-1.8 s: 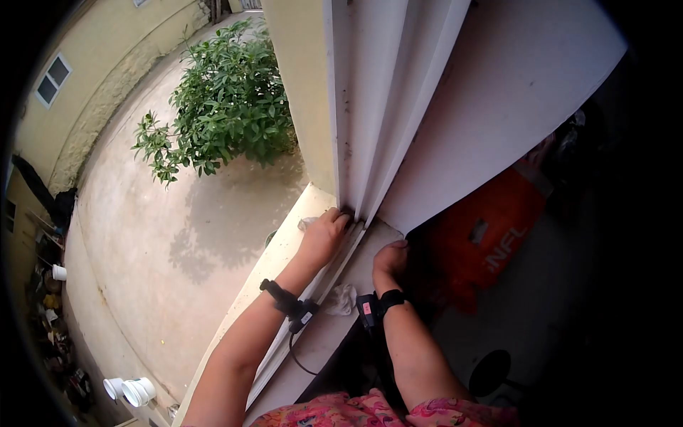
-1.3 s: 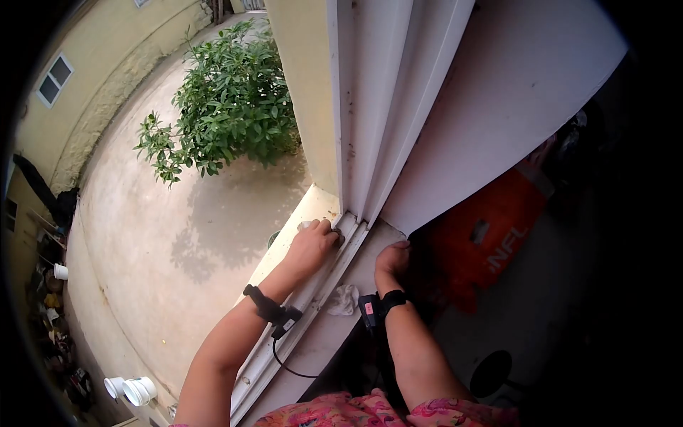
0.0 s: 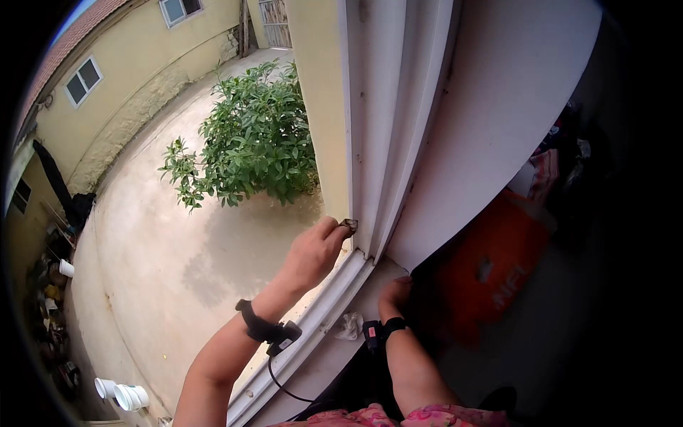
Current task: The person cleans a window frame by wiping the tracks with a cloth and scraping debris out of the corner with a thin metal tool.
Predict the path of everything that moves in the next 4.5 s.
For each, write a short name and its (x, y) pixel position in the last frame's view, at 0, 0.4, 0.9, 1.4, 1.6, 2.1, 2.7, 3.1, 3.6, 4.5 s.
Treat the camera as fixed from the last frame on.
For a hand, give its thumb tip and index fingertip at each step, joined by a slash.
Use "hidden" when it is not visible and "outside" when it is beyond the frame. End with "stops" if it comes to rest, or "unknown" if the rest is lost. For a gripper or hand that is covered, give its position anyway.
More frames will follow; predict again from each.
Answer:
small dirty cleaning cloth: (348, 226) outside (363, 131) (353, 250) (351, 188) (358, 183) hidden hidden (361, 142) (349, 259)
left hand: (341, 238)/(346, 231) outside (357, 169)/(357, 146) (348, 261)/(348, 256) (346, 210)/(353, 197) (352, 216)/(351, 207) unknown

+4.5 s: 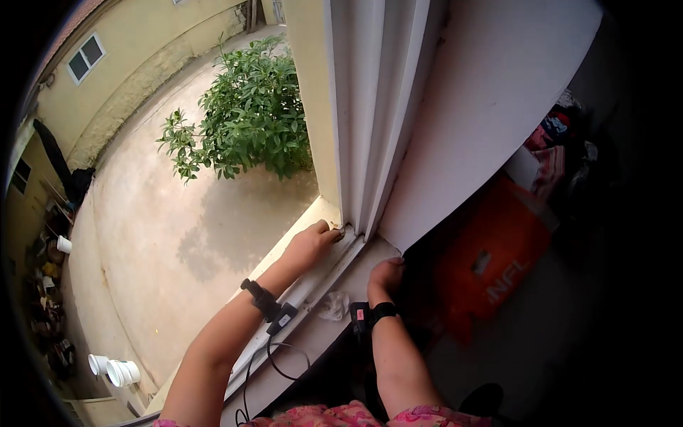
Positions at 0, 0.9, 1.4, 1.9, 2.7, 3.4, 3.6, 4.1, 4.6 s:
small dirty cleaning cloth: (338, 234) (321, 252) (349, 227) (349, 228) (340, 242) (347, 230) (347, 231) (353, 237) (357, 239)
left hand: (328, 243)/(338, 235) (315, 258)/(322, 251) (343, 242)/(344, 236) (349, 239)/(349, 237) (333, 253)/(339, 246) (352, 248)/(353, 244) (355, 246)/(359, 240) (351, 244)/(351, 239) (348, 249)/(355, 240)

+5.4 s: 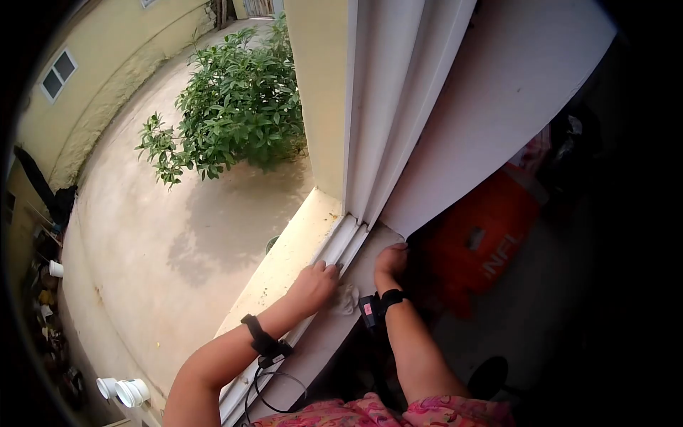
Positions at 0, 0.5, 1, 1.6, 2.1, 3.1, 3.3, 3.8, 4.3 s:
small dirty cleaning cloth: (336, 269) (333, 266) (318, 293) (279, 333) (304, 279) (341, 221) (348, 218) (350, 218) (302, 296)
left hand: (329, 286)/(330, 279) (323, 278)/(332, 269) (312, 307)/(317, 299) (270, 342)/(279, 336) (298, 293)/(305, 284) (335, 237)/(344, 224) (346, 237)/(353, 222) (348, 237)/(352, 228) (297, 311)/(300, 305)

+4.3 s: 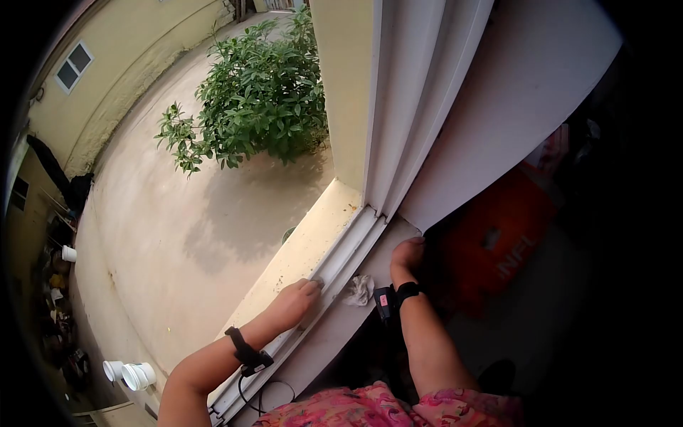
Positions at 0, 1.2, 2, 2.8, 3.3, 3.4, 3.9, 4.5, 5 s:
small dirty cleaning cloth: (318, 285) (290, 317) (206, 403) (222, 401) (216, 395) (212, 406) (230, 387) (278, 332) (249, 368)
left hand: (312, 300)/(315, 294) (284, 335)/(290, 323) (204, 412)/(202, 405) (224, 406)/(224, 405) (217, 402)/(214, 398) (216, 409)/(214, 408) (232, 391)/(234, 390) (278, 339)/(279, 336) (247, 382)/(247, 374)

